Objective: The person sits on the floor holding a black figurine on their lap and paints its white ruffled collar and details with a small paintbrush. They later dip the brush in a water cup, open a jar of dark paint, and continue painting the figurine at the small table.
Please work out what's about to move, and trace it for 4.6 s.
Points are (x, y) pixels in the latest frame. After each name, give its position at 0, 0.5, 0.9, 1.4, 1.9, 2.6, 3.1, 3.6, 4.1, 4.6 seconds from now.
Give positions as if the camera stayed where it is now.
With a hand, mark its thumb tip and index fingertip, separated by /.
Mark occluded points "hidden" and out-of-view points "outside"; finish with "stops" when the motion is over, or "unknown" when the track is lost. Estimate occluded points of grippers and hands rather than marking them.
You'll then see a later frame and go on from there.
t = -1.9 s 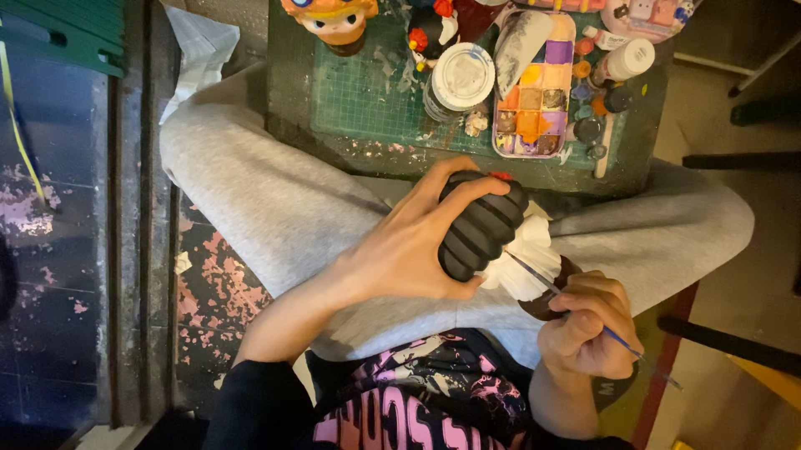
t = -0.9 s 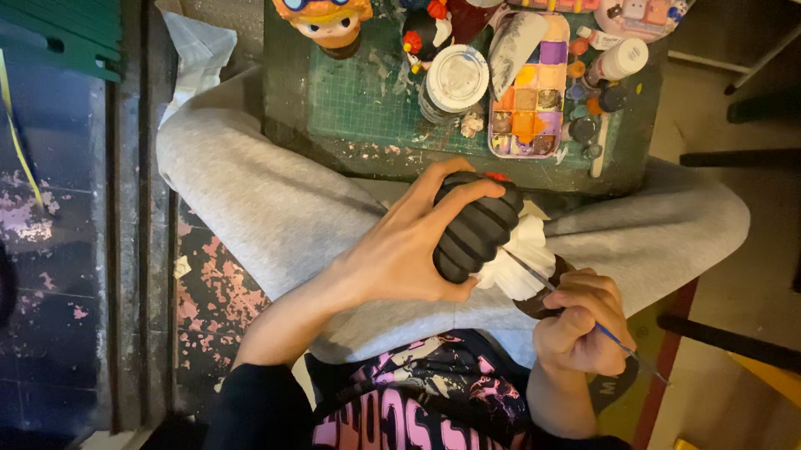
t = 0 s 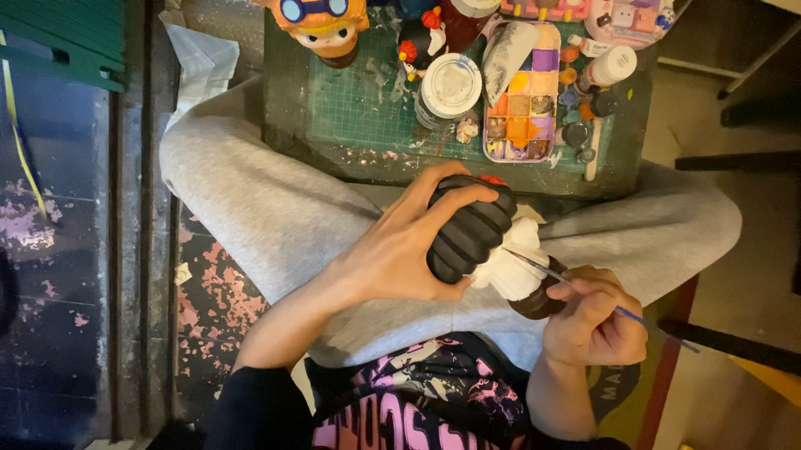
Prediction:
thin blue paintbrush: (601, 300) (605, 292) (598, 293) (592, 302) (597, 306) (597, 305) (597, 307) (591, 310) (585, 316) (588, 317)
left hand: (462, 282)/(489, 194) (466, 285)/(494, 192) (461, 285)/(489, 194) (447, 280)/(474, 204) stops
right hand: (604, 292)/(585, 281) (616, 286)/(591, 286) (614, 288)/(590, 286) (609, 298)/(583, 294) (612, 298)/(585, 292) (609, 300)/(582, 290) (610, 299)/(581, 295) (600, 312)/(572, 293) (584, 321)/(561, 295) (591, 332)/(572, 300)

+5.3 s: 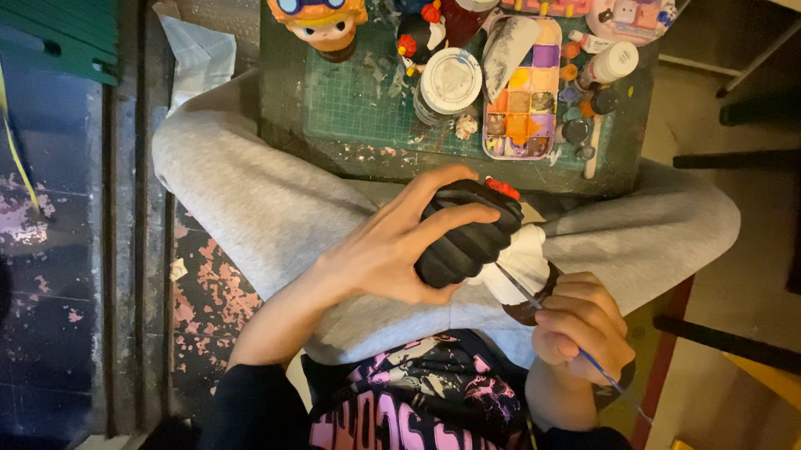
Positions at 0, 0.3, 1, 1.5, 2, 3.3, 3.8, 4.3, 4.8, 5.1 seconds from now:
right hand: (560, 359)/(545, 312) (554, 358)/(540, 311) (561, 341)/(542, 303) (555, 351)/(541, 311) (559, 347)/(547, 307) (558, 356)/(543, 312) (554, 349)/(541, 309) (569, 348)/(550, 308) (560, 347)/(548, 308) (565, 338)/(549, 304)

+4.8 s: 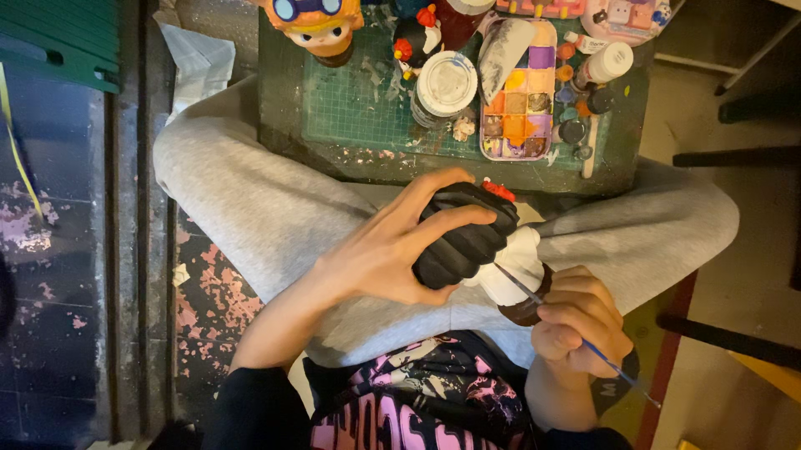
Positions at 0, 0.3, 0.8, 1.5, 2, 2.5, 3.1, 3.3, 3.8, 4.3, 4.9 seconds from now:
thin blue paintbrush: (577, 335) (580, 332) (579, 331) (584, 325) (584, 321) (587, 320) (585, 313) (586, 318) (581, 314) (584, 314) (576, 312)
right hand: (563, 344)/(551, 306) (569, 335)/(552, 301) (567, 333)/(553, 299) (575, 330)/(556, 300) (579, 324)/(561, 294) (583, 323)/(563, 294) (578, 311)/(559, 287) (578, 318)/(562, 292) (572, 312)/(557, 286) (572, 309)/(557, 283) (561, 306)/(550, 284)

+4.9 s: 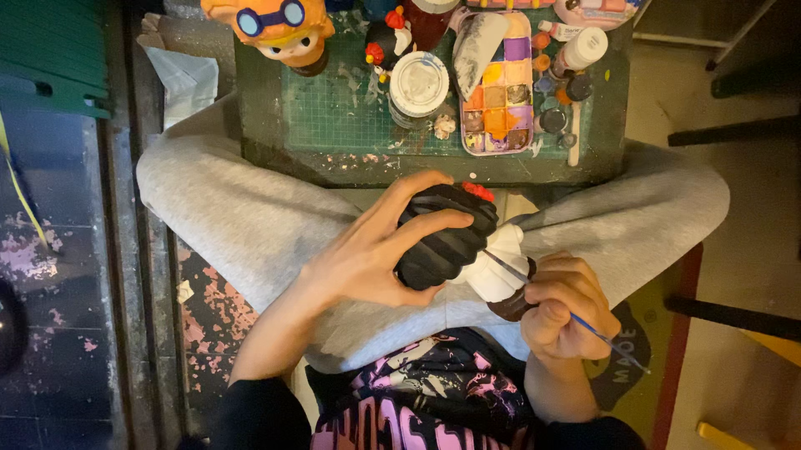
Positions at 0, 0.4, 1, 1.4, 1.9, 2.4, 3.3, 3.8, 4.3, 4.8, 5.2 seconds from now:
thin blue paintbrush: (566, 310) (610, 325) (582, 326) (574, 315) (574, 318) (571, 319) (574, 318) (577, 319) (578, 318) (599, 316) (576, 312)
left hand: (434, 285)/(464, 218) (436, 284)/(454, 226) (439, 282)/(450, 236) (437, 280)/(451, 236) (438, 279)/(453, 235) (437, 281)/(454, 233) (438, 281)/(457, 234) (440, 283)/(458, 232) (440, 282)/(460, 230) (452, 283)/(468, 199) (454, 283)/(457, 190)
right hand: (550, 305)/(540, 283) (603, 331)/(572, 297) (563, 324)/(546, 292) (553, 312)/(542, 282) (556, 317)/(542, 285) (547, 310)/(539, 281) (551, 313)/(541, 282) (556, 319)/(542, 284) (557, 319)/(545, 287) (591, 320)/(563, 295) (565, 308)/(547, 286)

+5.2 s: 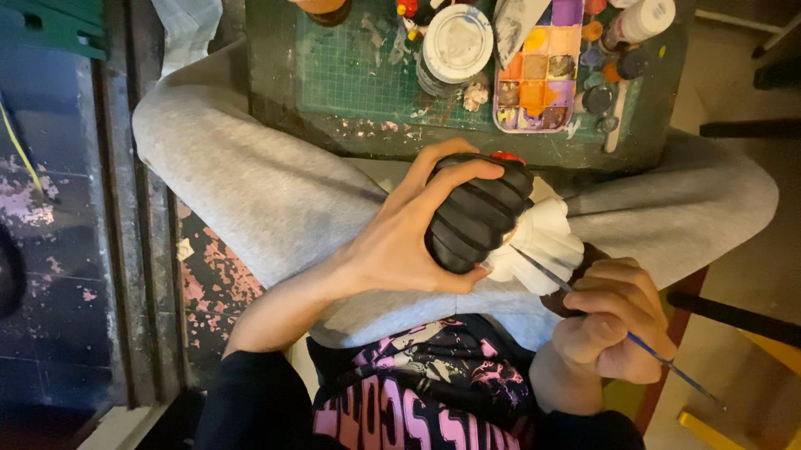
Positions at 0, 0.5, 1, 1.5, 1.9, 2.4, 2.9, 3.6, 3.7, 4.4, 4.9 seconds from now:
thin blue paintbrush: (617, 328) (614, 321) (609, 318) (600, 310) (586, 303) (586, 297) (572, 309) (555, 308) stops
left hand: (476, 276)/(494, 171) (479, 277)/(497, 171) (480, 279)/(497, 170) (480, 275)/(494, 163) (477, 273)/(489, 160) stops
right hand: (607, 323)/(583, 292) (603, 313)/(584, 286) (595, 317)/(580, 286) (585, 301)/(570, 277) (567, 286)/(558, 270) (565, 279)/(554, 264) (545, 293)/(547, 275) (518, 291)/(528, 274) stops

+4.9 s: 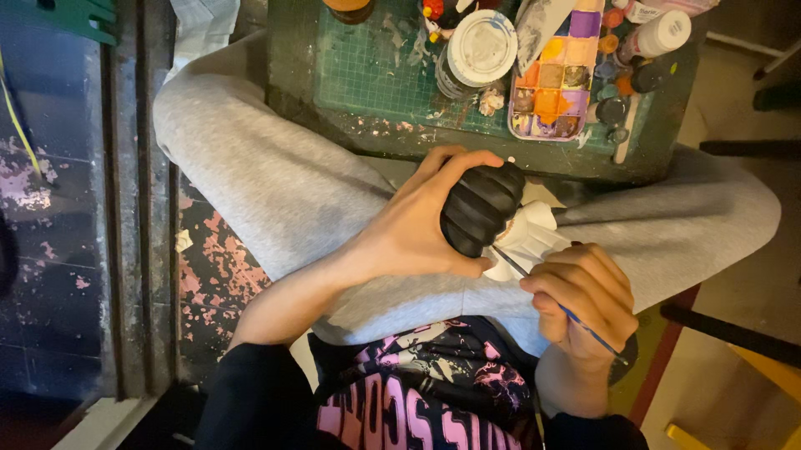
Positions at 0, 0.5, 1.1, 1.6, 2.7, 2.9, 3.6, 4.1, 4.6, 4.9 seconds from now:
black-haired figurine in white dress: (501, 228) (501, 227) (500, 228) (502, 228) (505, 228) (504, 227) (513, 225) (527, 246) stops
thin blue paintbrush: (559, 305) (568, 309) (556, 312) (563, 309) (600, 299) (590, 306) (613, 317) (640, 377) (635, 374) (637, 371)
left hand: (483, 269)/(498, 157) (482, 268)/(497, 158) (483, 270)/(499, 158) (484, 268)/(500, 157) (481, 269)/(503, 161) (482, 269)/(503, 160) (482, 269)/(512, 171) (487, 280)/(513, 213) (486, 280)/(513, 223) (485, 277)/(515, 221)
right hand: (527, 293)/(533, 274) (543, 292)/(541, 274) (526, 303)/(529, 280) (530, 295)/(535, 279) (586, 285)/(575, 266) (572, 294)/(564, 270) (608, 326)/(588, 290) (652, 411)/(634, 353) (626, 383)/(602, 330) (622, 364)/(598, 323)

